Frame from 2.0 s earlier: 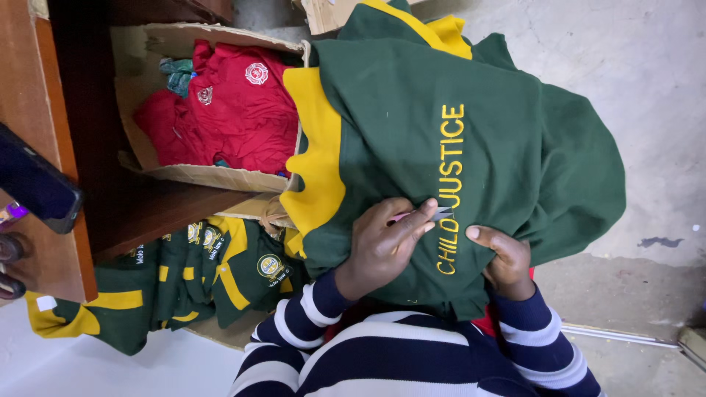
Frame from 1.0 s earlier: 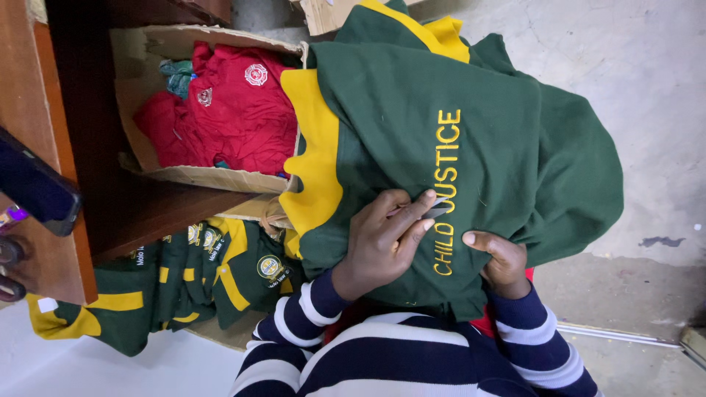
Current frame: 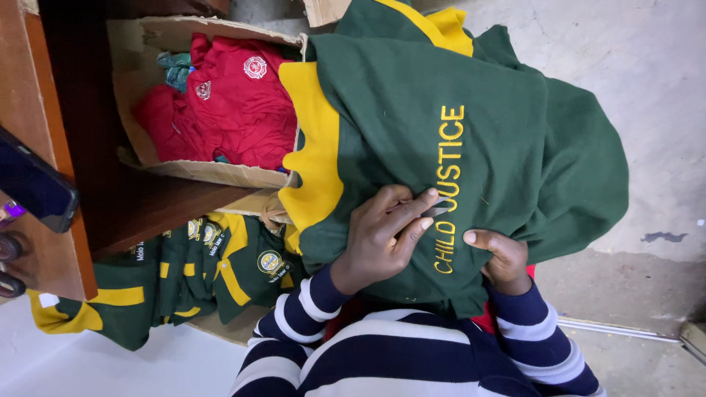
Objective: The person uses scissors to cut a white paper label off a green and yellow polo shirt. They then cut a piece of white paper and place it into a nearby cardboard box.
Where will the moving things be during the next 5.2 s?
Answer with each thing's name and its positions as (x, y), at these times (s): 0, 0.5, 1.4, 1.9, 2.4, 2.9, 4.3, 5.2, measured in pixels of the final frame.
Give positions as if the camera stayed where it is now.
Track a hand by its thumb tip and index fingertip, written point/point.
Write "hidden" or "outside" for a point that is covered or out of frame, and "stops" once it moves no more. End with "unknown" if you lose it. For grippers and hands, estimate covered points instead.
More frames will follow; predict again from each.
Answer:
pink thread snips: (421, 208) (421, 208) (422, 209) (423, 207) (419, 204) (421, 200) (422, 200) (415, 195)
left hand: (429, 224)/(438, 199) (427, 223)/(434, 198) (429, 225)/(438, 199) (429, 223)/(438, 197) (425, 216)/(436, 203) (426, 212)/(438, 199) (428, 211)/(437, 188) (422, 205)/(430, 192)
right hand: (480, 244)/(473, 218) (480, 243)/(472, 218) (474, 246)/(472, 211) (475, 245)/(471, 216) (482, 246)/(475, 214) (486, 250)/(478, 220) (540, 256)/(510, 221) (546, 225)/(494, 192)

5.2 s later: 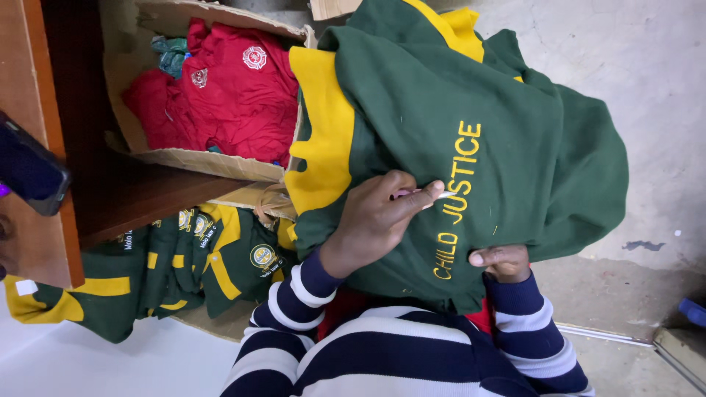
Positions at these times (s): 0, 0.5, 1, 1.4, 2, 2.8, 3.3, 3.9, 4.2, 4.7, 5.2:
green and yellow polo shirt: (462, 178) (457, 167) (451, 166) (451, 169) stops
pink thread snips: (422, 195) (435, 286) (422, 216) (411, 196) (408, 196) (412, 197) (412, 196) (411, 196) (411, 196) (411, 193) (406, 190)
left hand: (428, 205)/(438, 192) (441, 291)/(479, 271) (439, 242)/(456, 195) (423, 213)/(426, 184) (418, 210)/(428, 184) (422, 211)/(432, 185) (422, 211)/(432, 186) (421, 210)/(429, 185) (422, 213)/(430, 187) (420, 205)/(429, 190) (411, 204)/(423, 190)
right hand: (543, 230)/(493, 195) (506, 210)/(513, 204) (459, 180)/(451, 163) (472, 210)/(470, 188) (471, 210)/(469, 185) (464, 205)/(462, 177) (466, 198)/(466, 168) (467, 203)/(467, 174) (464, 203)/(462, 176) (463, 212)/(463, 188) (457, 203)/(456, 184)

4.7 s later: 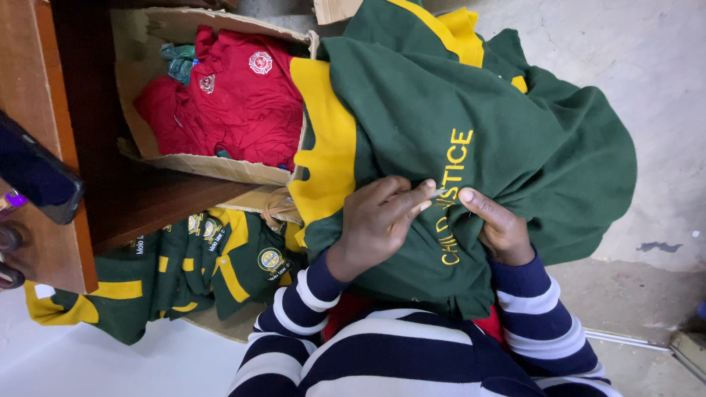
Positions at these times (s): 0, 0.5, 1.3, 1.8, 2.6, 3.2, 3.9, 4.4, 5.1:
pink thread snips: (418, 195) (413, 192) (413, 180) (413, 181) (413, 181) (413, 180) (415, 177) (412, 172) (425, 174)
left hand: (427, 207)/(437, 192) (419, 206)/(431, 192) (425, 194)/(434, 172) (423, 197)/(433, 173) (424, 195)/(434, 172) (422, 196)/(432, 174) (422, 188)/(433, 177) (424, 186)/(430, 175) (437, 190)/(444, 166)
right hand: (472, 214)/(471, 189) (465, 205)/(465, 186) (464, 203)/(461, 171) (460, 205)/(461, 172) (450, 209)/(453, 178) (463, 205)/(466, 175) (456, 206)/(457, 176) (456, 206)/(457, 174) (457, 201)/(466, 177)

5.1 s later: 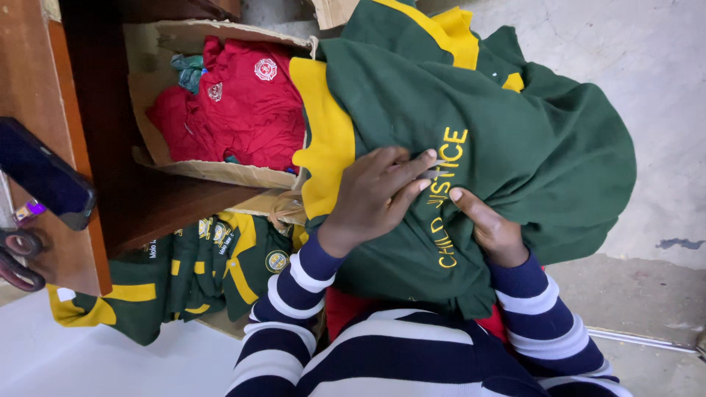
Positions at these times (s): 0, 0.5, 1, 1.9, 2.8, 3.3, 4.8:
pink thread snips: (417, 173) (419, 173) (418, 173) (415, 168) (424, 158) (434, 155) (429, 152)
left hand: (429, 188)/(435, 164) (425, 188)/(436, 165) (426, 188)/(437, 165) (425, 182)/(431, 168) (430, 174)/(438, 148) (439, 173)/(447, 147) (438, 168)/(445, 157)

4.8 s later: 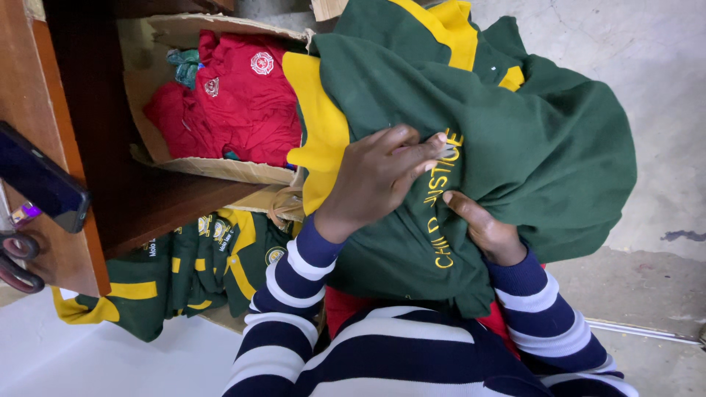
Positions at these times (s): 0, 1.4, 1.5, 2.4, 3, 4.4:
green and yellow polo shirt: (448, 173) (455, 147) (450, 149) (412, 179) (437, 165) (439, 186)
pink thread snips: (425, 154) (353, 183) (428, 260) (40, 269) stops
left hand: (436, 168)/(443, 157) (371, 191)/(375, 154) (417, 236)/(457, 222) (76, 255)/(76, 241) (326, 125)/(315, 112) (388, 190)/(387, 103)
right hand: (446, 199)/(455, 179) (494, 213)/(488, 213) (492, 196)/(506, 239) (511, 249)/(506, 252) (414, 242)/(414, 219) (479, 173)/(481, 149)

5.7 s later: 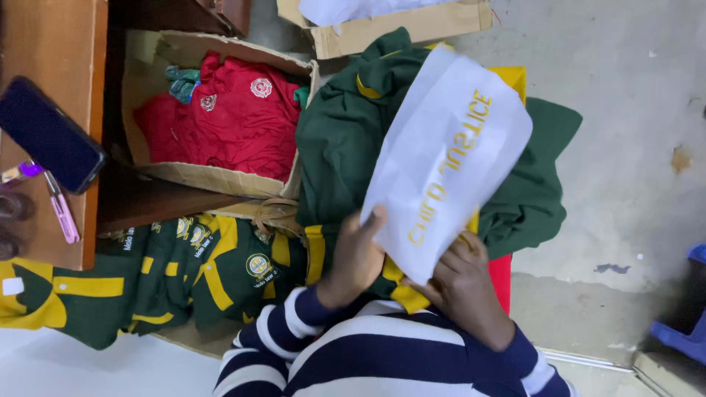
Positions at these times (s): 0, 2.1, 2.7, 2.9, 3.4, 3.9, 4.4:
white backing paper sheet: (447, 160) (446, 185) (464, 184) (463, 184) (521, 238) (438, 65) outside
white backing paper strip: hidden (111, 195) (418, 155) (417, 161) (431, 172) (398, 67) outside
left hand: (380, 219)/(397, 207) (92, 258)/(116, 239) (454, 221)/(440, 220) (439, 230)/(424, 219) (412, 213)/(403, 190) (421, 156)/(411, 122) outside
right hand: (413, 283)/(430, 270) (431, 214)/(432, 214) (445, 223)/(445, 222) (450, 217)/(448, 223) (526, 277)/(531, 262) (439, 129)/(431, 128) (445, 99)/(426, 97)

